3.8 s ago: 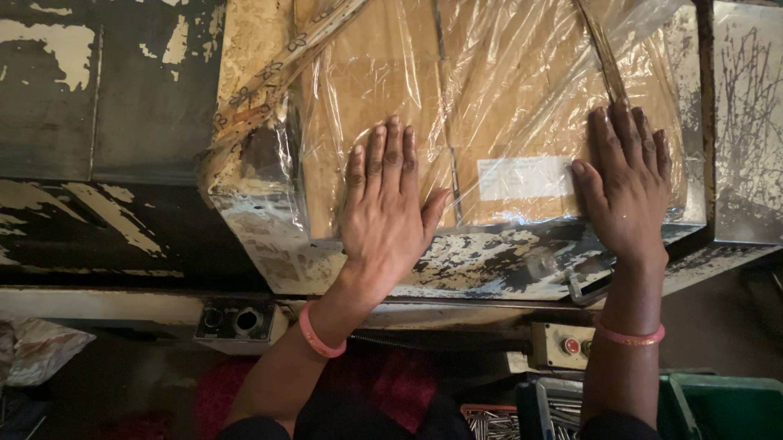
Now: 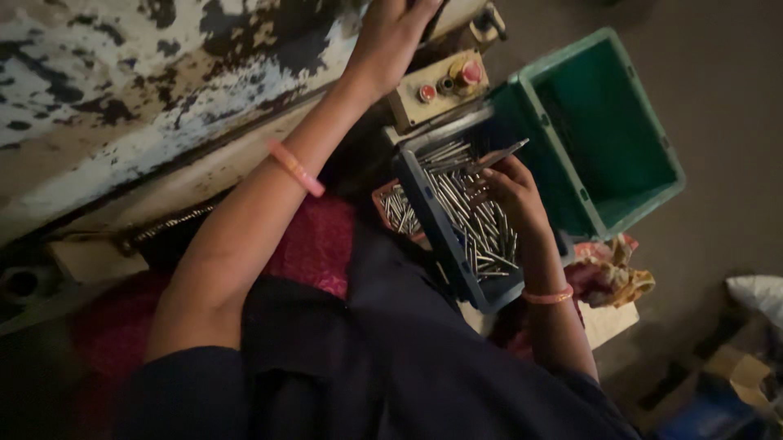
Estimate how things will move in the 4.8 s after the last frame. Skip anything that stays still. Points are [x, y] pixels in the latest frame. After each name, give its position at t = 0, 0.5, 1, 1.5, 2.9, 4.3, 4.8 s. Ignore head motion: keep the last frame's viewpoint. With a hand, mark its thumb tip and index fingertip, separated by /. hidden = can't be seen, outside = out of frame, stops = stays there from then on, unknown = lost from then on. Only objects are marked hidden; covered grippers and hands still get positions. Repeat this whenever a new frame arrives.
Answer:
slim steel pin: [499, 154] [481, 108] [230, 23] hidden hidden hidden outside
right hand: [488, 171]/[483, 163] [473, 119]/[466, 120] [207, 34]/[201, 28] outside outside outside outside

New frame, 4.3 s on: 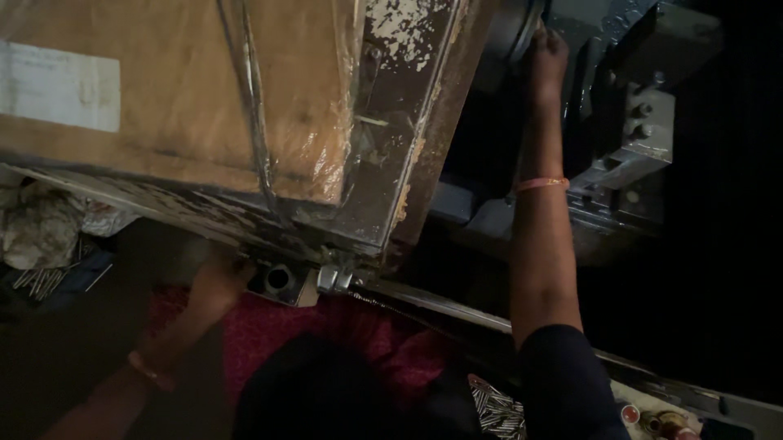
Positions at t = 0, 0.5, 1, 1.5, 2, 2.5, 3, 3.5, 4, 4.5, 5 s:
sliding machine door with plastic-wrapped cardboard cover: [135, 104] [135, 104] [81, 103] [245, 130] [422, 205] [540, 249] [546, 214] [658, 171] stops
slim steel pin: hidden hidden [495, 148] [492, 223] hidden hidden hidden hidden hidden hidden hidden
left hand: [248, 269]/[245, 263] [269, 268]/[253, 271] [326, 282]/[336, 267] [318, 263]/[301, 236] [459, 310]/[452, 253] [629, 370]/[636, 324] [726, 413]/[720, 350] [741, 373]/outside [617, 195]/[603, 91] [622, 198]/[610, 97] [623, 202]/[610, 102]
right hand: [541, 21]/[529, 20] [547, 40]/[528, 57] [527, 114]/[491, 117] [489, 201]/[475, 198] [620, 354]/[615, 346] [650, 405]/[644, 381] [684, 429]/[683, 419] outside outside outside outside

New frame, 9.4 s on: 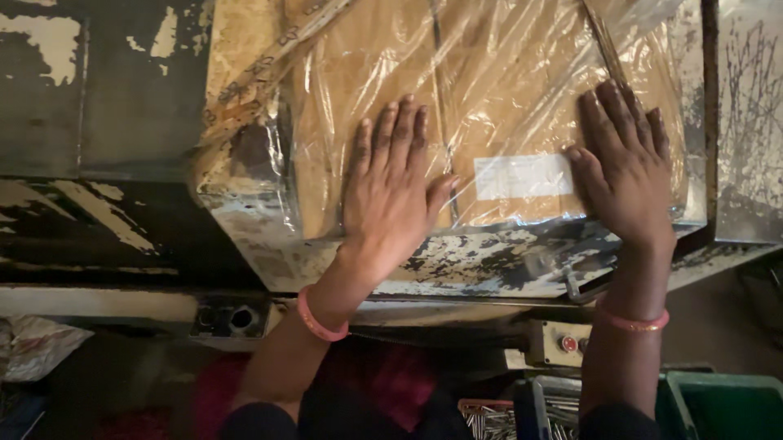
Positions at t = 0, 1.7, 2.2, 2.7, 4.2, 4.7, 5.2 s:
sliding machine door with plastic-wrapped cardboard cover: [475, 144] [475, 144] [475, 144] [442, 261] [142, 165] [130, 159] [140, 161]
slim steel pin: hidden hidden hidden [621, 407] [453, 138] [440, 75] hidden
left hand: [454, 176]/[414, 111] [421, 242]/[404, 231] [588, 307]/[581, 279] [632, 275]/[616, 278] [334, 295]/[336, 307] [348, 305]/[348, 306] [345, 310]/[344, 309]

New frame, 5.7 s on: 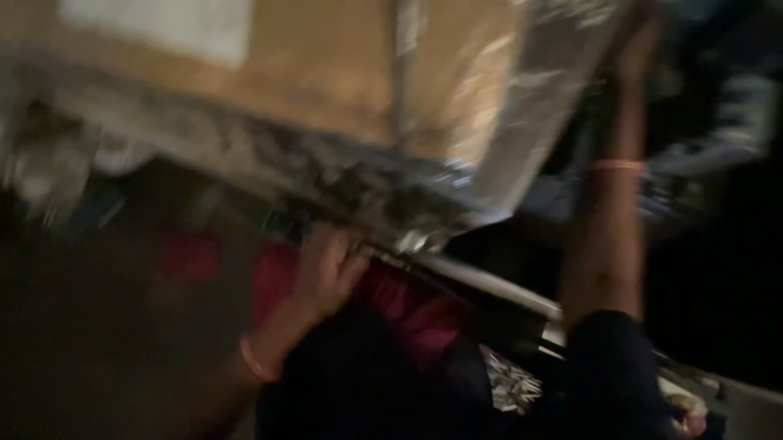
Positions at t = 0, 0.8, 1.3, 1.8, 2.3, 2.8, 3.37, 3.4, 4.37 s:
sliding machine door with plastic-wrapped cardboard cover: [196, 67] [196, 67] [196, 67] [196, 67] [141, 28] [294, 112] [500, 226] [514, 236] [645, 270]
left hand: [360, 248]/[355, 231] [249, 231]/[265, 248] [271, 244]/[258, 249] [279, 238]/[260, 228] [348, 256]/[360, 237] [368, 233]/[329, 194] [499, 299]/[486, 248] [514, 305]/[505, 255] [732, 382]/[724, 343]
right hand: [577, 16]/[568, 29] [617, 25]/[601, 26] [597, 11]/[576, 13] [592, 21]/[564, 46] [587, 85]/[538, 90] [515, 207]/[515, 204] outside outside [590, 438]/[599, 430]

